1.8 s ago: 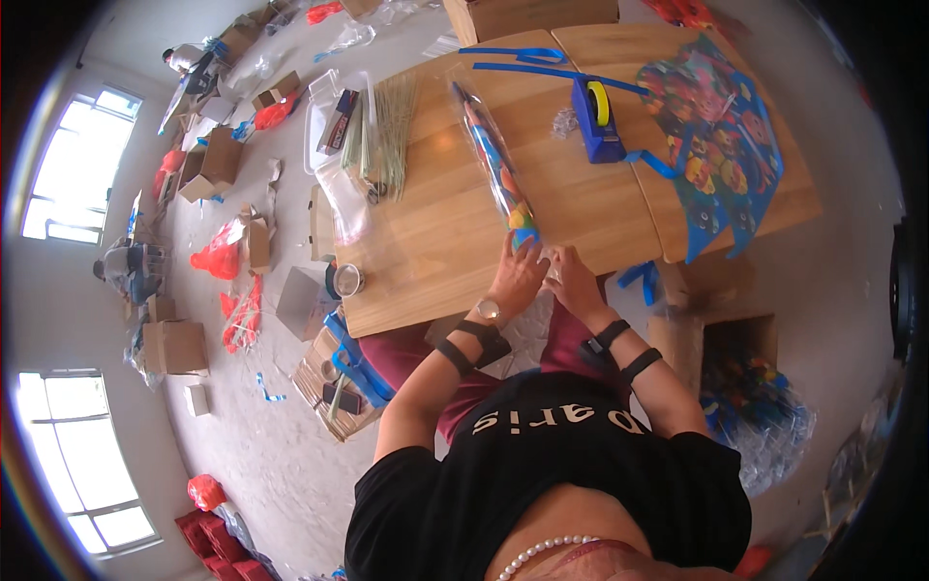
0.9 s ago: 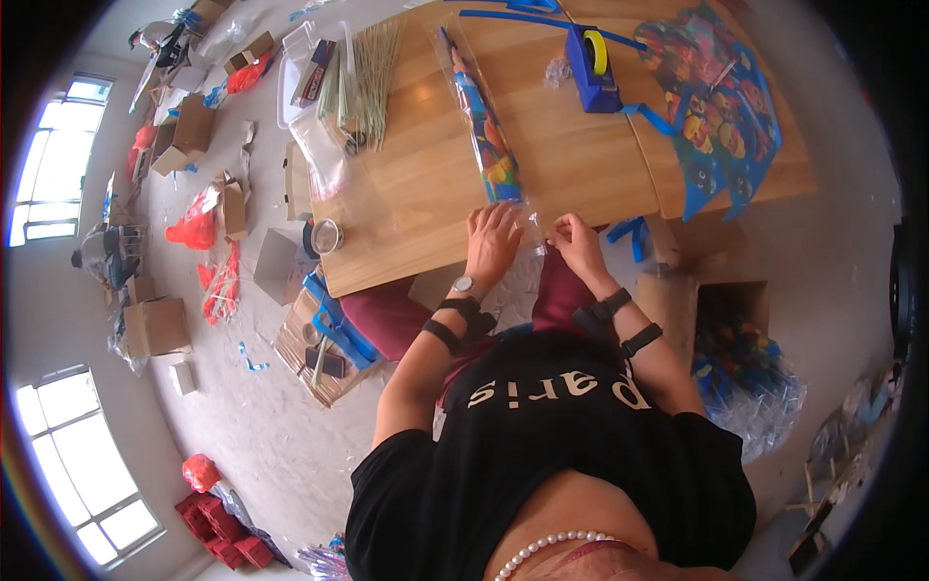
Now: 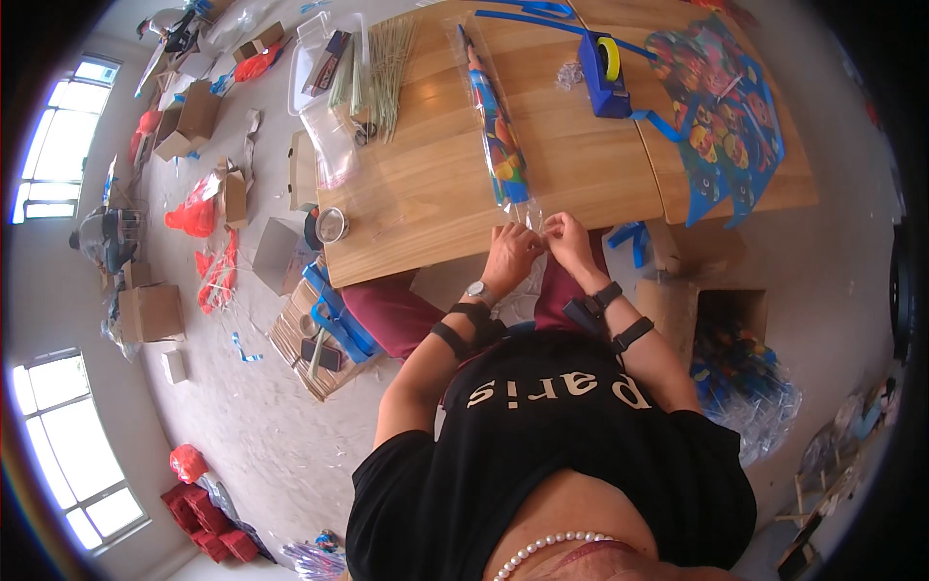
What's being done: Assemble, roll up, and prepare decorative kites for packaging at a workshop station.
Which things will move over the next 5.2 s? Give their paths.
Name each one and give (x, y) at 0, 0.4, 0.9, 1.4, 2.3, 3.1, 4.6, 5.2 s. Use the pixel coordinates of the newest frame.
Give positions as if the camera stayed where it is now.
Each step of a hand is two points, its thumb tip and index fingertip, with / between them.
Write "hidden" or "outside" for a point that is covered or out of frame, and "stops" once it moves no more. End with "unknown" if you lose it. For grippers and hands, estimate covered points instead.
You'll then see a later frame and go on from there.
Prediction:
left hand: (541, 252)/(538, 246) (529, 294)/(525, 288) (530, 272)/(526, 260) (538, 261)/(534, 254) (527, 260)/(525, 254) (474, 304)/(476, 296) (475, 284)/(475, 276) (524, 269)/(524, 260)
right hand: (544, 234)/(546, 224) (548, 232)/(553, 221) (545, 243)/(551, 234) (539, 245)/(548, 232) (526, 247)/(537, 233) (529, 244)/(538, 234) (575, 255)/(566, 239) (561, 258)/(561, 254)

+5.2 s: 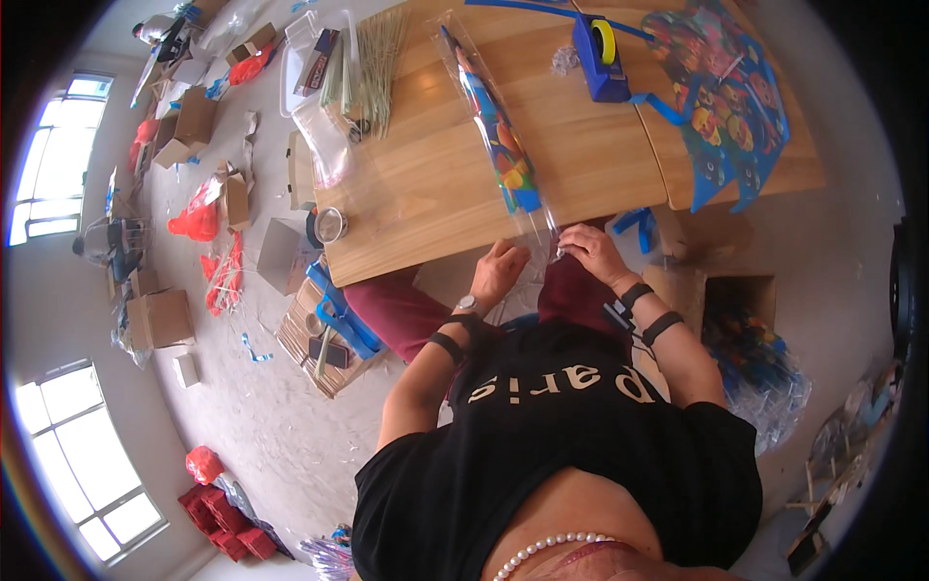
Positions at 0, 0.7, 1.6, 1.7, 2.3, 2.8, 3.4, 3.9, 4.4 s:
rolled kite in clear plastic sleeve: (496, 128) (495, 129) (499, 132) (502, 132) (524, 160) (727, 264) (763, 341) (751, 357) hidden
left hand: (526, 260)/(526, 252) (515, 247)/(516, 250) (517, 247)/(519, 244) (519, 246)/(522, 243) (538, 203)/(549, 201) (615, 263)/(618, 264) (369, 238)/(355, 227) (356, 212)/(342, 194) (692, 203)/(707, 186)
right hand: (563, 248)/(563, 244) (554, 238)/(558, 239) (550, 234)/(550, 241) (550, 235)/(550, 243) (601, 264)/(584, 268) (796, 330)/(787, 322) (799, 375)/(793, 385) (796, 380)/(809, 394) (713, 268)/(730, 261)

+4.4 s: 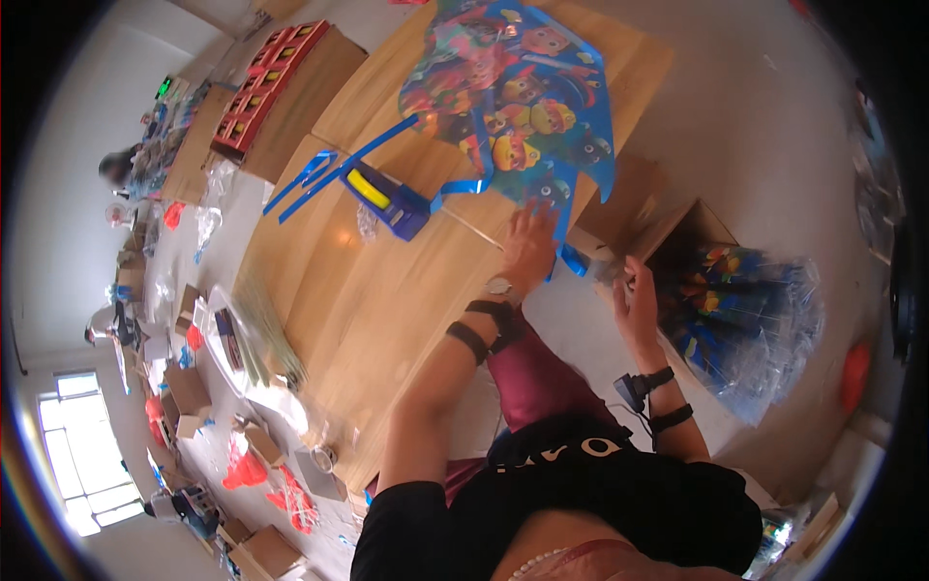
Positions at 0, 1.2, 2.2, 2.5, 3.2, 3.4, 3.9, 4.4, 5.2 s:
blue cartoon kite sheet: (501, 109) (449, 15) (344, 319) (366, 342) (381, 360) (384, 354) (382, 359) (365, 372) (364, 368)
left hand: (554, 241)/(555, 212) (396, 139)/(464, 125) (313, 386)/(308, 383) (344, 401)/(335, 402) (417, 368)/(380, 356) (440, 377)/(405, 359) (448, 406)/(431, 383) (384, 406)/(360, 399) (280, 389)/(287, 396)
right hand: (619, 280)/(631, 256) outside (502, 361)/(504, 360) (521, 377)/(525, 376) (523, 432)/(528, 425) (511, 422)/(526, 416) (396, 266)/(390, 255) (388, 238)/(388, 237) (391, 232)/(392, 230)

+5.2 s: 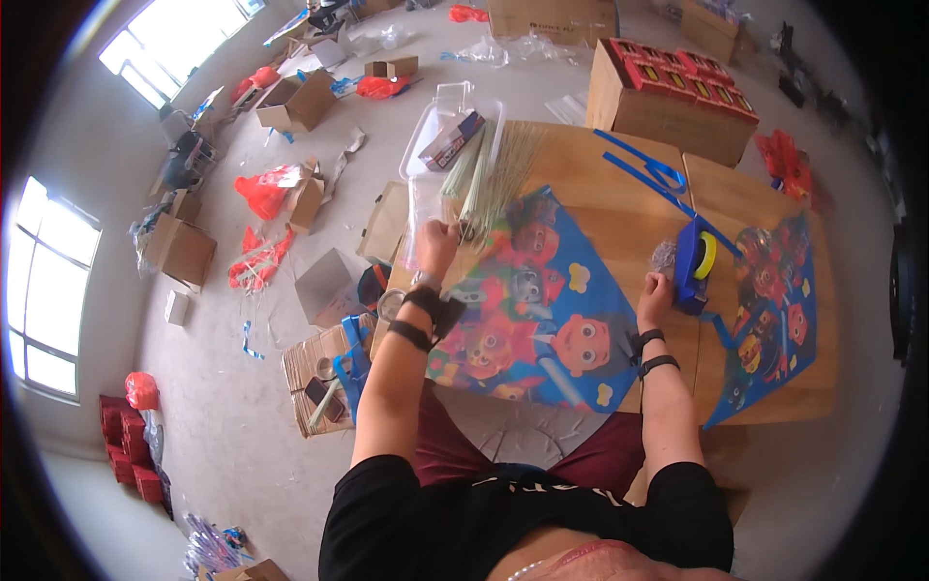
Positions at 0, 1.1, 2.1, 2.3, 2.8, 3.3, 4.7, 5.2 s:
blue cartoon kite sheet: (531, 312) (537, 316) (524, 330) stops
left hand: (455, 227)/(447, 236) (502, 346)/(493, 322) (503, 437)/(503, 434) (509, 432)/(509, 430) (521, 403)/(520, 402) (525, 394)/(524, 393) (516, 386)/(520, 385) (481, 412)/(491, 405)
right hand: (650, 276)/(651, 276) (640, 395)/(639, 388) (625, 361)/(627, 357) (633, 372)/(634, 368) (655, 398)/(659, 396) (647, 390)/(655, 393) (635, 376)/(638, 373) (626, 354)/(628, 352)

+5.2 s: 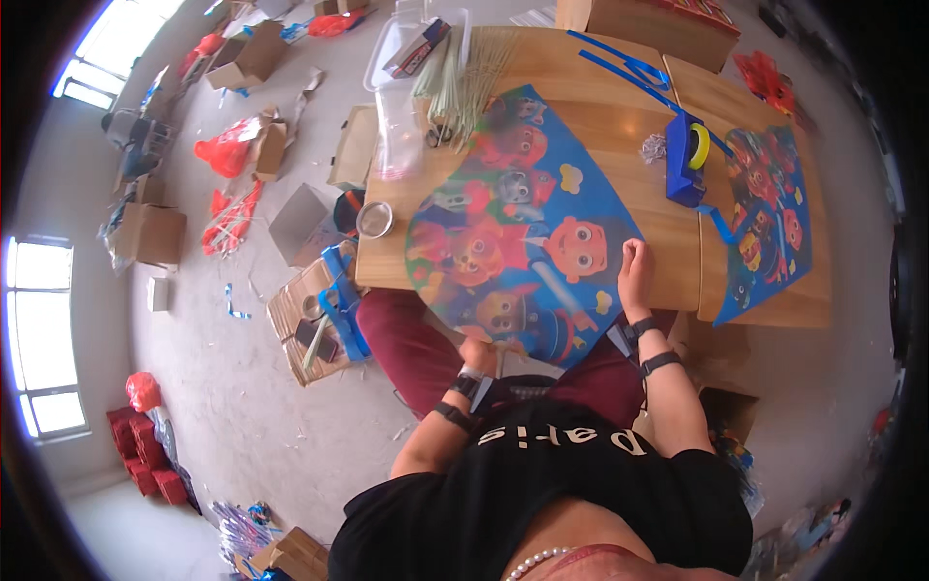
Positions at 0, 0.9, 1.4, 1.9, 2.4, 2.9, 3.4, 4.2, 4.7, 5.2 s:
blue cartoon kite sheet: (515, 232) (531, 219) stops
thin pale kite stick: hidden hidden (568, 342) (558, 326) (562, 309) (560, 297) (560, 252) (556, 249) (553, 239) (551, 243)
left hand: (480, 326)/(489, 317) (430, 323)/(431, 289) (546, 346)/(568, 326) (539, 332)/(559, 313) (554, 314)/(566, 303) (596, 292)/(600, 271) (582, 259)/(585, 254) (575, 253)/(576, 248) (572, 241)/(570, 236) (552, 251)/(550, 246)
right hand: (626, 248)/(628, 246) (641, 226)/(637, 223) (706, 306)/(697, 294) (686, 295)/(680, 285) (680, 283)/(675, 279) (611, 290)/(605, 286) (647, 270)/(646, 262) stops

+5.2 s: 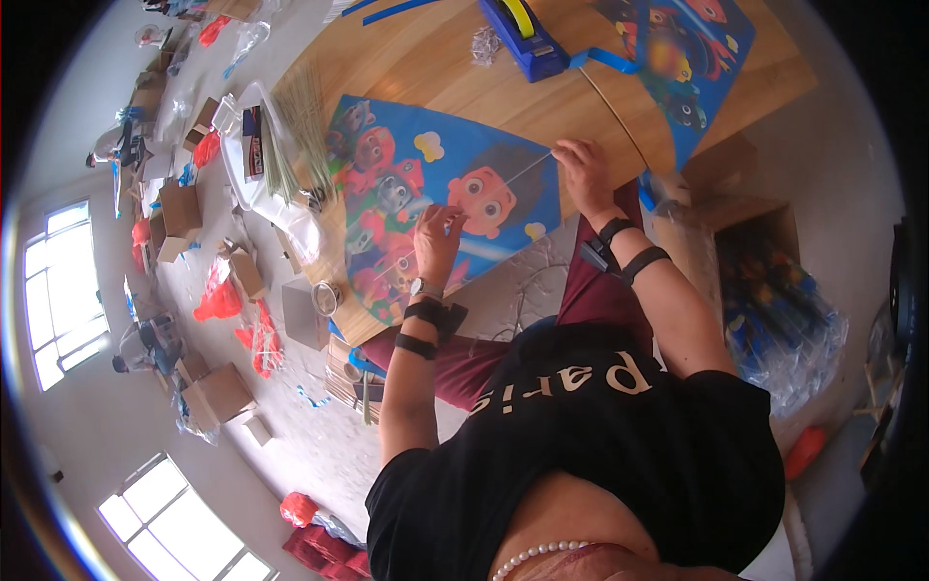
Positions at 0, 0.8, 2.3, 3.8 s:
left hand: (464, 218)/(459, 215) (466, 220)/(462, 212) (424, 277)/(396, 262) (422, 267)/(390, 259)

